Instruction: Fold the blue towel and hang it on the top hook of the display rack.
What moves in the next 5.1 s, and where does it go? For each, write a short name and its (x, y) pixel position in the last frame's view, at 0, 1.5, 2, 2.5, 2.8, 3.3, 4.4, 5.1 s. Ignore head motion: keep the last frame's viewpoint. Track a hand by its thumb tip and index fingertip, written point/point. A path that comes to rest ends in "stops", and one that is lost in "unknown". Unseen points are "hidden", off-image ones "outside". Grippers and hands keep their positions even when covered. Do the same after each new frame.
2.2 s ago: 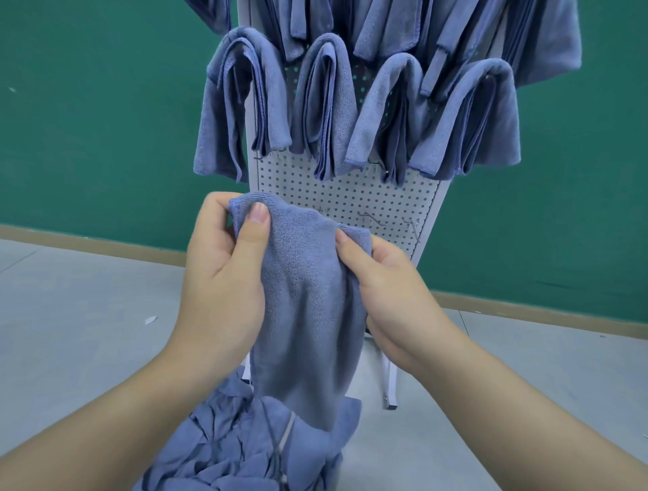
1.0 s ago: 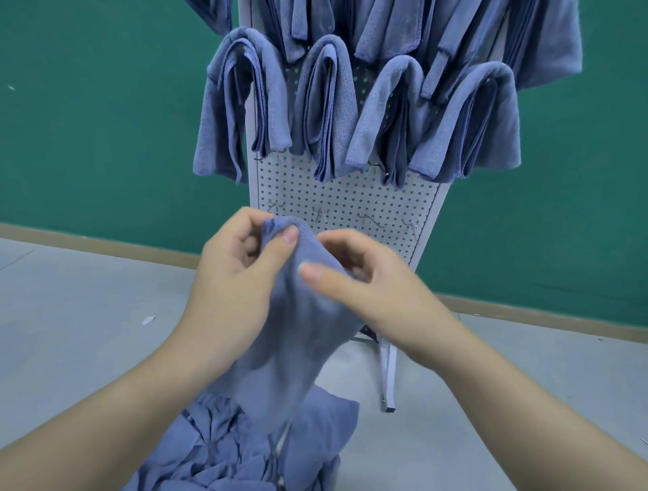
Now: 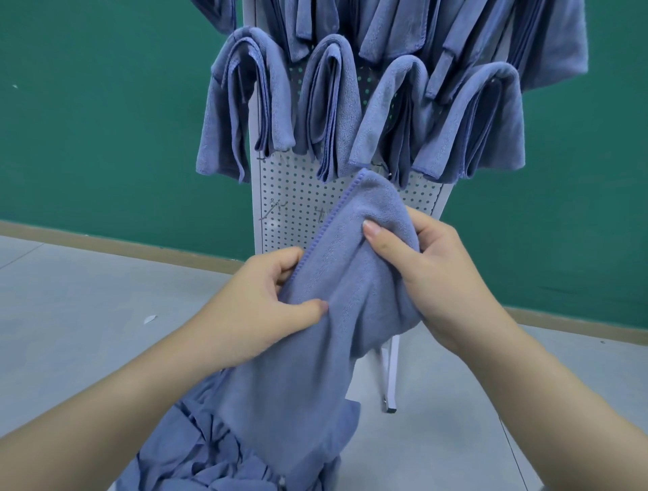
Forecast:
blue towel: (329, 319) (298, 317) (285, 305) (273, 294) (292, 281) (297, 296) (331, 312) (322, 311)
left hand: (321, 305)/(328, 278) (310, 289)/(289, 293) unknown
right hand: (367, 229)/(357, 230) (344, 266)/(332, 258) (310, 288)/(308, 268) (314, 270)/(293, 289) (365, 229)/(336, 245) (344, 255)/(323, 248) (348, 255)/(341, 243) (345, 263)/(342, 248)

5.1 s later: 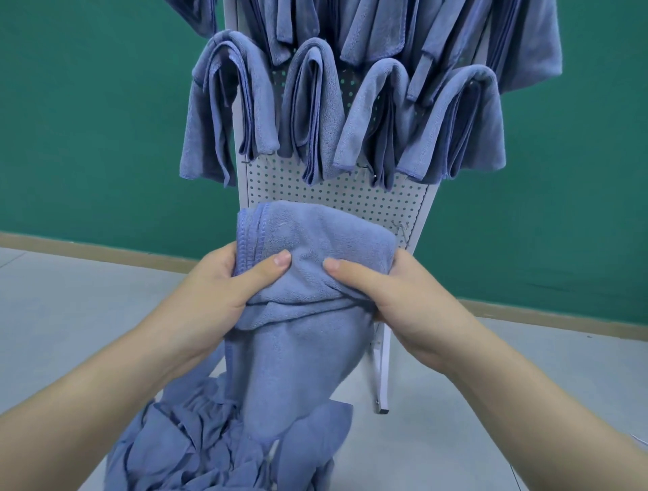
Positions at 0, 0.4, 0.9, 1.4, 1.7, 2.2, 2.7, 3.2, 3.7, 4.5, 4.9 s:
blue towel: (306, 314) (316, 320) (299, 304) (310, 290) (317, 294) (314, 300) (318, 295) (314, 301) stops
left hand: (287, 260)/(298, 250) (313, 301)/(314, 265) (284, 267)/(290, 249) (292, 259)/(305, 256) (292, 260)/(306, 263) (290, 267)/(302, 257) (298, 261)/(314, 262) (299, 277)/(307, 258) stops
right hand: (328, 265)/(325, 250) (334, 264)/(334, 242) (337, 247)/(318, 241) (335, 254)/(324, 241) (344, 255)/(331, 241) (338, 237)/(326, 238) (345, 236)/(331, 234) (335, 251)/(324, 243) (332, 256)/(323, 248) stops

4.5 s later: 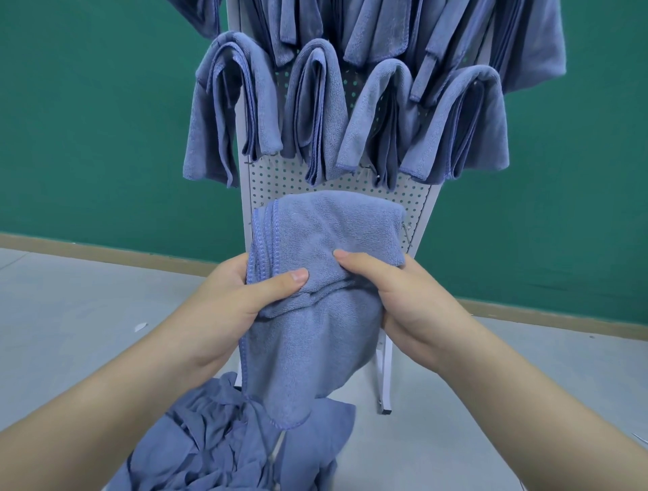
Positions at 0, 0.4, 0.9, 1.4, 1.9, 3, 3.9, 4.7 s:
blue towel: (316, 302) (314, 303) (315, 306) (314, 303) (315, 302) (306, 297) (327, 299) (319, 288)
left hand: (308, 283)/(311, 262) (307, 281)/(310, 262) (305, 284)/(311, 267) (308, 281)/(309, 264) (312, 285)/(310, 267) (280, 259)/(285, 255) (296, 274)/(316, 274) (293, 257)/(308, 239)
right hand: (338, 256)/(327, 247) (337, 258)/(325, 249) (341, 271)/(333, 271) (334, 265)/(327, 261) (339, 265)/(331, 263) (328, 254)/(320, 251) (347, 254)/(341, 240) (357, 240)/(338, 239)

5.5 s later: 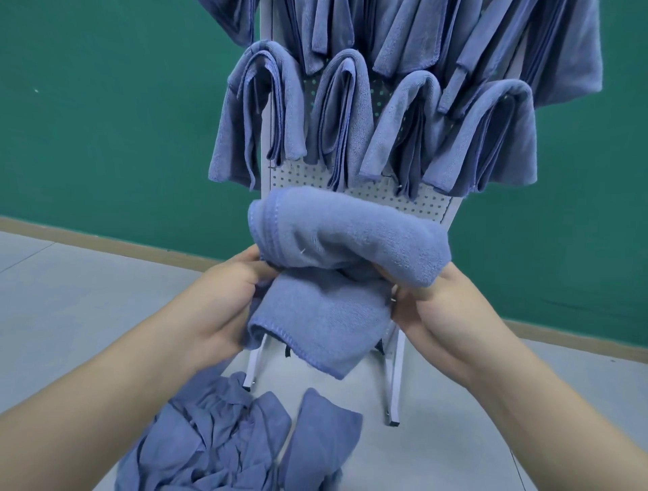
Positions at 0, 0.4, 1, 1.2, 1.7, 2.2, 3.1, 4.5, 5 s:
blue towel: (334, 273) (341, 279) (331, 287) (335, 289) (360, 270) (365, 272) (388, 332) (327, 302) (315, 309)
left hand: (293, 283)/(315, 256) (310, 264)/(311, 236) (271, 240)/(287, 248) (274, 240)/(289, 256) (285, 248)/(300, 264) (292, 245)/(314, 247) (360, 301)/(350, 281) (243, 285)/(247, 271) (238, 252)/(244, 255)
right hand: (373, 265)/(361, 242) (372, 260)/(361, 256) (370, 284)/(349, 278) (383, 278)/(350, 262) (426, 262)/(395, 233) (435, 260)/(406, 227) (398, 281)/(394, 282) (418, 306)/(411, 303) (413, 317)/(398, 313)

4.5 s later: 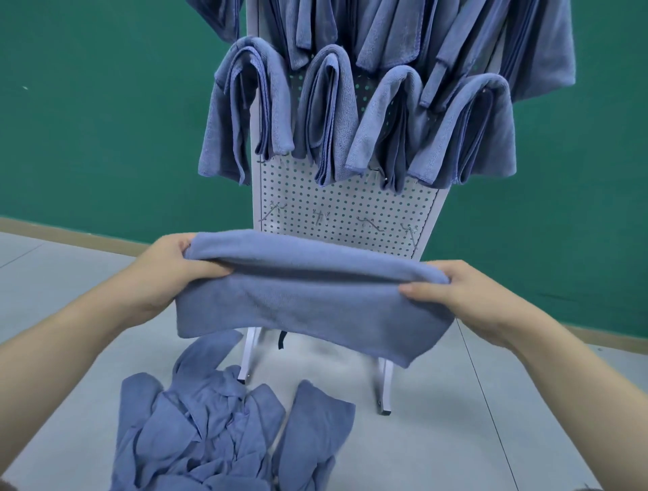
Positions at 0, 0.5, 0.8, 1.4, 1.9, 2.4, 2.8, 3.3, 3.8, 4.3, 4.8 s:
blue towel: (314, 291) (302, 297) (299, 271) (299, 261) (314, 260) (311, 238) (323, 270) (323, 283) (293, 313) (251, 309) (269, 315)
left hand: (231, 275)/(236, 262) (227, 244)/(233, 247) (226, 252)/(231, 249) (181, 250)/(209, 236) (192, 240)/(178, 244) (180, 219)/(160, 224) (198, 235)/(176, 268) (230, 270)/(239, 256) (257, 258)/(270, 244) (207, 246)/(228, 243) (178, 229)/(188, 237)
right hand: (401, 293)/(395, 290) (396, 304)/(383, 300) (416, 268)/(399, 259) (427, 273)/(431, 264) (426, 249)/(408, 232) (444, 249)/(424, 220) (461, 255)/(442, 248) (410, 287)/(407, 259) (317, 350)/(302, 339) (244, 326)/(242, 311) (280, 326)/(263, 324)

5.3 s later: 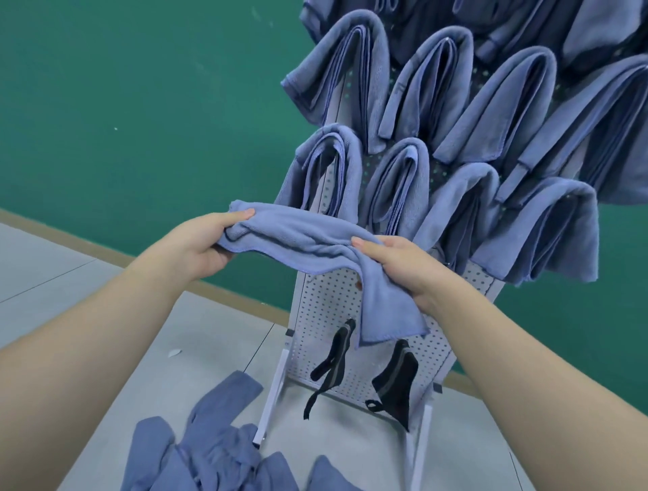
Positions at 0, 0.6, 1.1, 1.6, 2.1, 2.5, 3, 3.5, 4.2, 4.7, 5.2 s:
blue towel: (329, 251) (316, 231) (323, 250) (321, 257) stops
blue towel: (328, 476) (328, 476) (328, 476) (328, 476) outside (317, 487) (364, 441) outside (375, 459) outside (371, 422)
left hand: (254, 212)/(260, 216) (264, 218)/(268, 212) (295, 252)/(298, 252) (251, 346)/(248, 353) (256, 483)/(255, 480) (292, 458)/(289, 451) (362, 389)/(343, 389) (377, 380)/(384, 349) (357, 346)/(355, 347) (348, 348)/(360, 352) (287, 300)/(294, 286)
right hand: (352, 239)/(343, 256) (330, 214)/(326, 218) (344, 222)/(347, 228) (309, 349)/(314, 318) outside (327, 460)/(340, 471) (373, 362)/(378, 375) (419, 369)/(401, 369) (376, 378)/(380, 386) (372, 363)/(405, 404) (467, 332)/(443, 328)

